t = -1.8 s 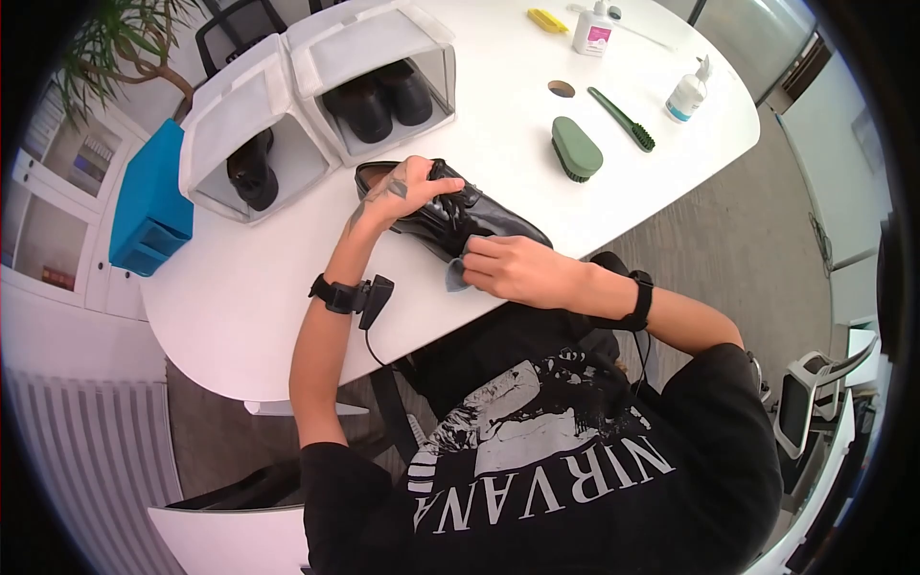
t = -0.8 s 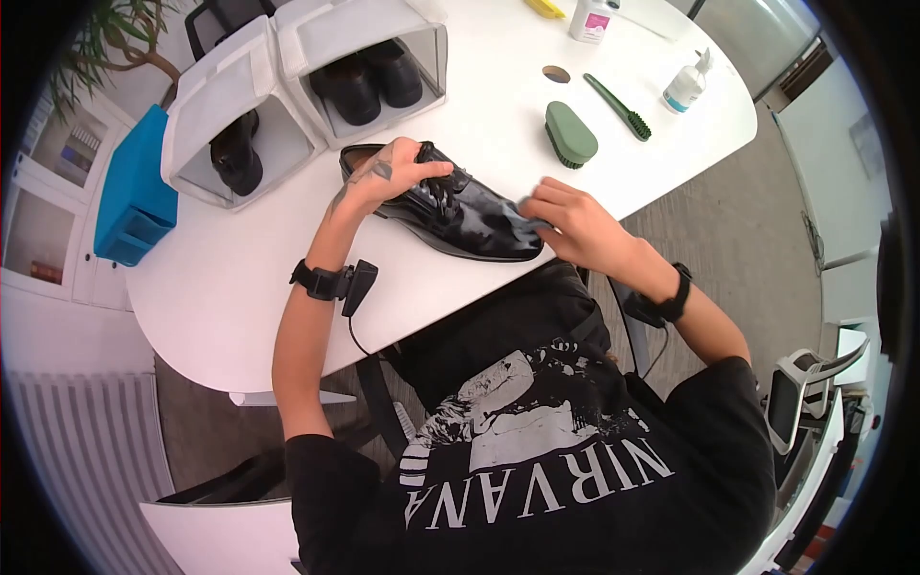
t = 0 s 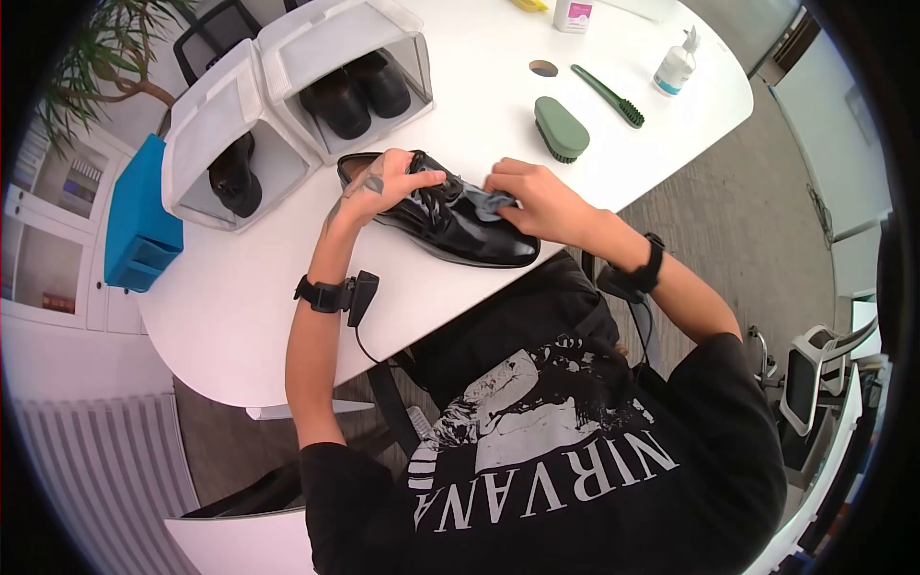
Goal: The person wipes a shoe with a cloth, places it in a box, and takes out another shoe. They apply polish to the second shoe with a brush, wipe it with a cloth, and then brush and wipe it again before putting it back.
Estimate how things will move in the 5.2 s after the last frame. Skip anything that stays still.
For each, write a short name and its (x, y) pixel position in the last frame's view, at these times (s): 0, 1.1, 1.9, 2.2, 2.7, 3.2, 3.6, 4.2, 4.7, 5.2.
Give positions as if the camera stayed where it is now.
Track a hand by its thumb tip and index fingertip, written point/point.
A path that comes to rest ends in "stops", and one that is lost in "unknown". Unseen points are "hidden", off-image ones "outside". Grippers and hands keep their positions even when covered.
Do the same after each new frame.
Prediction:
black leather lace-up shoe: (438, 213) (429, 208) (438, 214) (437, 213) (427, 213) (427, 214) (428, 206) (395, 208) stops
grey-blue cloth: (489, 203) (431, 258) (500, 184) (472, 100) stops
green oval shoe brush: (561, 128) (561, 128) (561, 128) (561, 128) (494, 211) (492, 211) (487, 162) (425, 121) (427, 127) (432, 146)
left hand: (445, 176)/(421, 188) (441, 175)/(402, 183) (445, 175)/(407, 186) (442, 175)/(407, 187) (443, 175)/(416, 187) (442, 176)/(413, 191) (434, 198)/(403, 191) (418, 208)/(373, 213) (415, 210)/(362, 208) (415, 209)/(368, 207)
right hand: (508, 208)/(493, 195) (480, 267)/(465, 260) (530, 199)/(498, 182) (549, 126)/(541, 86) (498, 221)/(470, 176) (493, 233)/(467, 189) (485, 173)/(470, 131) (424, 142)/(409, 115) (427, 146)/(415, 115) (429, 164)/(413, 130)

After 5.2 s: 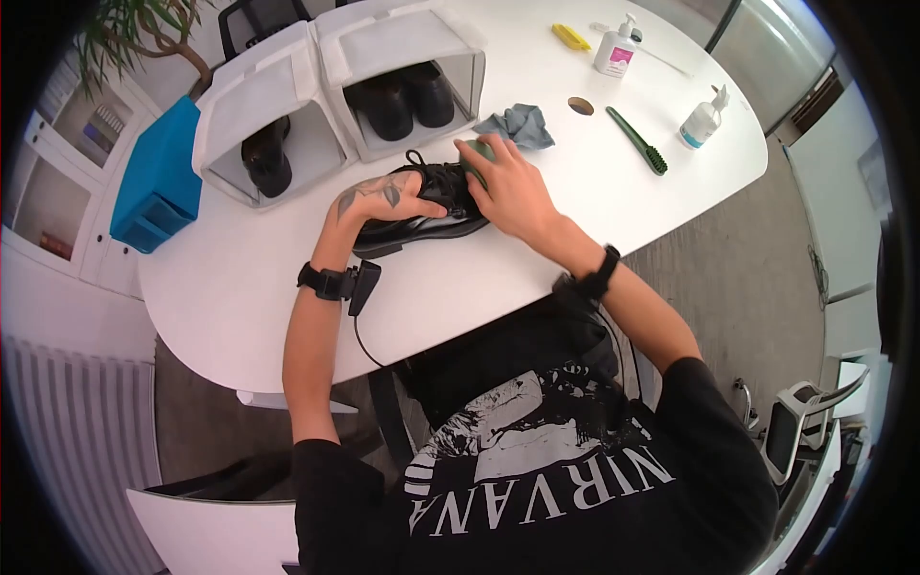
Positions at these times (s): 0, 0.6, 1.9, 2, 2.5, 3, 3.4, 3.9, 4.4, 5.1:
black leather lace-up shoe: (428, 211) (433, 211) (428, 204) (428, 204) (439, 208) (459, 230) stops
green oval shoe brush: (477, 161) (470, 157) (444, 139) (446, 139) (496, 162) (531, 191) (504, 192) (511, 211) (526, 214) (548, 236)
left hand: (450, 218)/(402, 209) (447, 218)/(400, 208) (445, 209)/(395, 202) (447, 207)/(396, 200) (448, 222)/(412, 203) (477, 199)/(480, 208) (472, 205)/(480, 206) stops
right hand: (471, 177)/(462, 142) (469, 164)/(458, 141) (447, 133)/(438, 120) (451, 133)/(442, 119) (499, 163)/(487, 141) (531, 200)/(521, 176) (505, 186)/(498, 165) (513, 199)/(508, 176) (522, 230)/(521, 176) (542, 253)/(529, 201)

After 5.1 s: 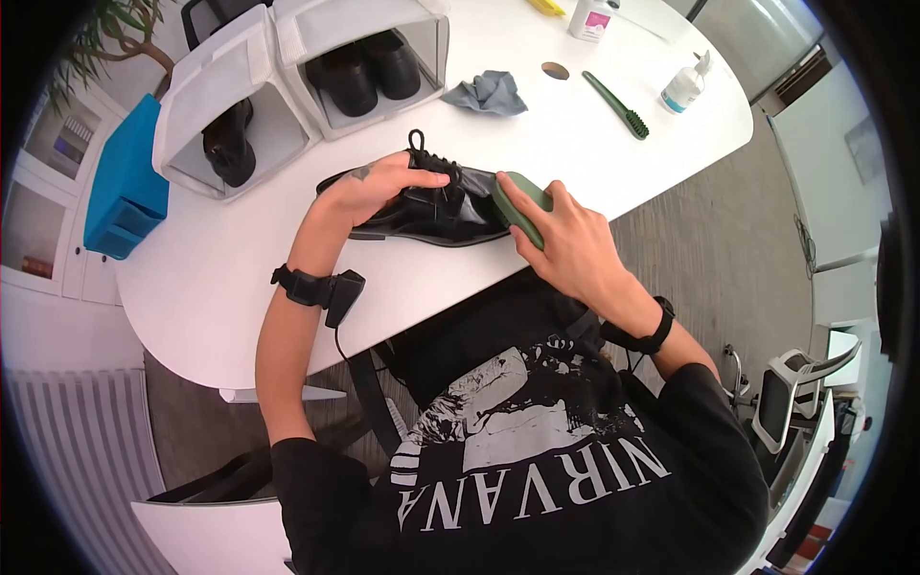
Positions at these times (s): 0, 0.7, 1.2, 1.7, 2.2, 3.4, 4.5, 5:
black leather lace-up shoe: (425, 206) (432, 203) (432, 205) (453, 188) (457, 193) (469, 200) (459, 189) (447, 171)
green oval shoe brush: (522, 206) (534, 176) (554, 207) (549, 172) (478, 158) (381, 146) (560, 234) (518, 145)
left hand: (443, 179)/(447, 179) (444, 176)/(448, 178) (443, 176)/(446, 179) (471, 192)/(453, 184) (465, 247)/(467, 215) (464, 220)/(465, 205) (470, 223)/(472, 204) (441, 186)/(410, 174)
right hand: (517, 224)/(501, 169) (529, 194)/(516, 147) (550, 219)/(542, 169) (552, 175)/(530, 128) (487, 182)/(445, 144) (389, 171)/(349, 143) (569, 256)/(531, 206) (514, 166)/(503, 114)

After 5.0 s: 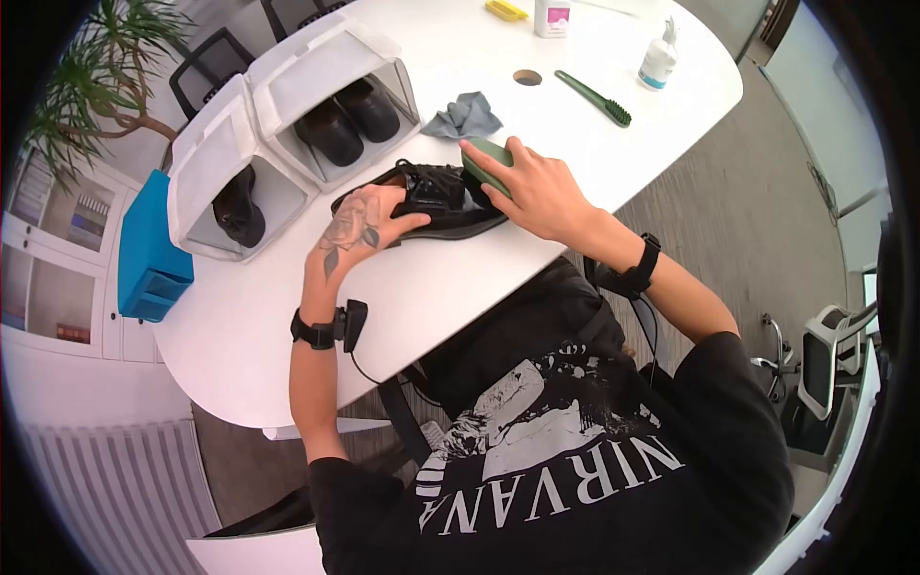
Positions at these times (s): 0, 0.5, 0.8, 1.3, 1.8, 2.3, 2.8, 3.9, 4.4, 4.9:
black leather lace-up shoe: (431, 204) (434, 224) (402, 258) (406, 248) (428, 232) (411, 234) (402, 245) (433, 214) (456, 203) (450, 233)
green oval shoe brush: (489, 167) (496, 208) (397, 233) (425, 238) (487, 215) (426, 215) (419, 225) (413, 272) (385, 264) (520, 189)
left hand: (428, 220)/(399, 213) (428, 191)/(397, 219) (401, 158)/(411, 209) (395, 157)/(421, 222) (394, 162)/(427, 211) (388, 179)/(406, 213) (363, 157)/(410, 217) (399, 178)/(416, 226) (410, 184)/(396, 240) (441, 251)/(400, 248)
right hand: (490, 187)/(468, 141) (508, 234)/(457, 204) (420, 256)/(366, 246) (454, 259)/(394, 260) (506, 237)/(448, 223) (451, 241)/(393, 232) (445, 253)/(385, 242) (450, 283)/(386, 293) (422, 281)/(358, 288) (533, 215)/(498, 174)

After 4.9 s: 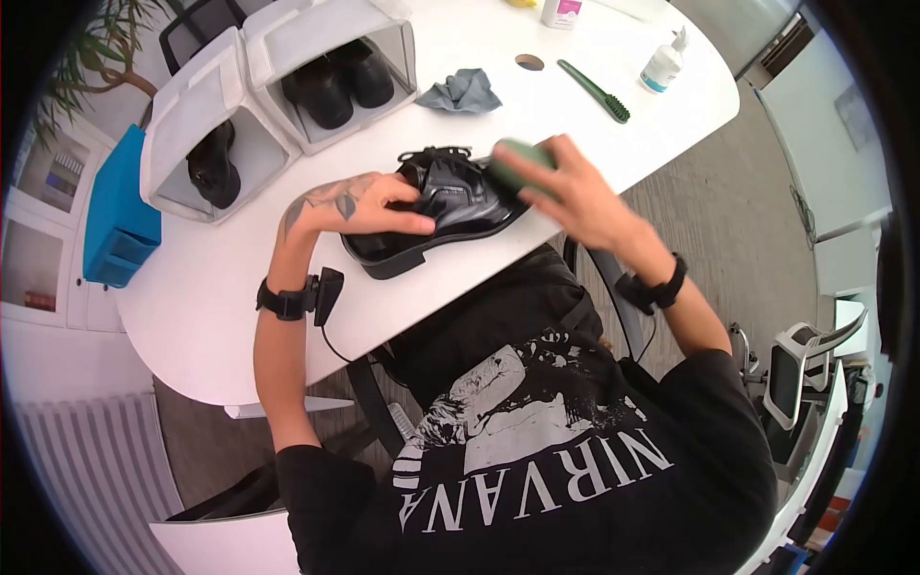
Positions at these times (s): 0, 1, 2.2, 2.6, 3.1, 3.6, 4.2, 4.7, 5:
grey-blue cloth: (460, 92) (460, 92) (480, 93) (515, 199) (523, 174) (517, 173) (519, 197) (523, 175) (507, 194)
green oval shoe brush: (522, 168) (525, 173) (542, 127) stops
left hand: (432, 224)/(387, 217) (466, 208)/(396, 213) stops
right hand: (531, 196)/(502, 149) (529, 170)/(522, 140) (492, 90)/(476, 72) (536, 187)/(517, 167) (526, 176)/(524, 154) (521, 158)/(513, 145) (540, 215)/(516, 190) (535, 216)/(521, 195) (536, 215)/(523, 197)

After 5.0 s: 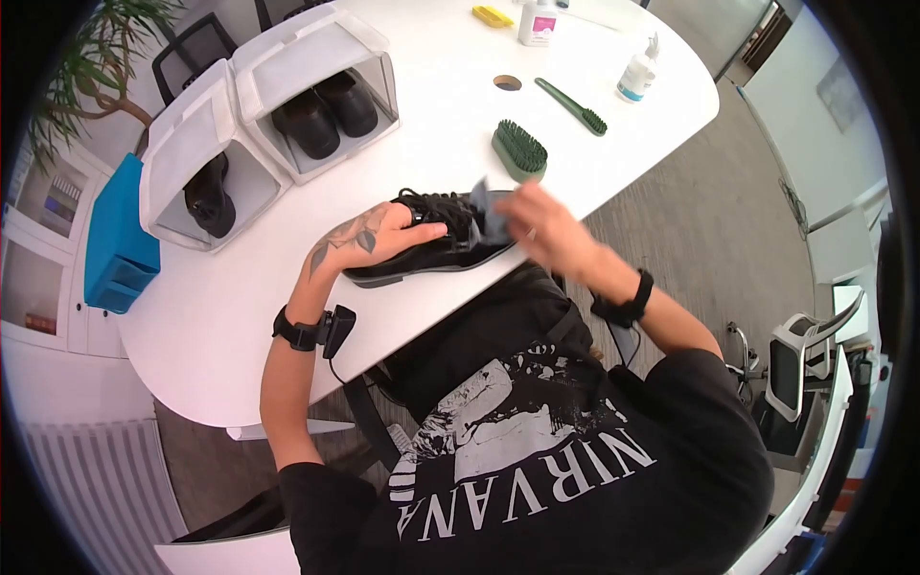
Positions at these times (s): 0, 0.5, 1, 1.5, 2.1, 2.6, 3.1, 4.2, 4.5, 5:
black leather lace-up shoe: (436, 237) (437, 238) (436, 236) (435, 238) (433, 236) (416, 197) (406, 210) (405, 193) stops
grey-blue cloth: (486, 214) (495, 193) (487, 191) (510, 194) (502, 202) (452, 134) (393, 179) (367, 270) (380, 279) (352, 270)
left hand: (446, 229)/(384, 236) (444, 230)/(385, 239) (447, 228)/(383, 238) (449, 227)/(383, 232) (441, 253)/(380, 238) (401, 165)/(425, 171) (374, 152)/(417, 160) (365, 150)/(419, 161) stops
right hand: (515, 232)/(501, 216) (511, 211)/(504, 196) (501, 207)/(491, 191) (527, 207)/(516, 191) (522, 210)/(513, 192) (472, 147)/(463, 128) (426, 192)/(408, 176) (402, 280)/(369, 267) (409, 295)/(379, 286) (390, 291)/(359, 278)

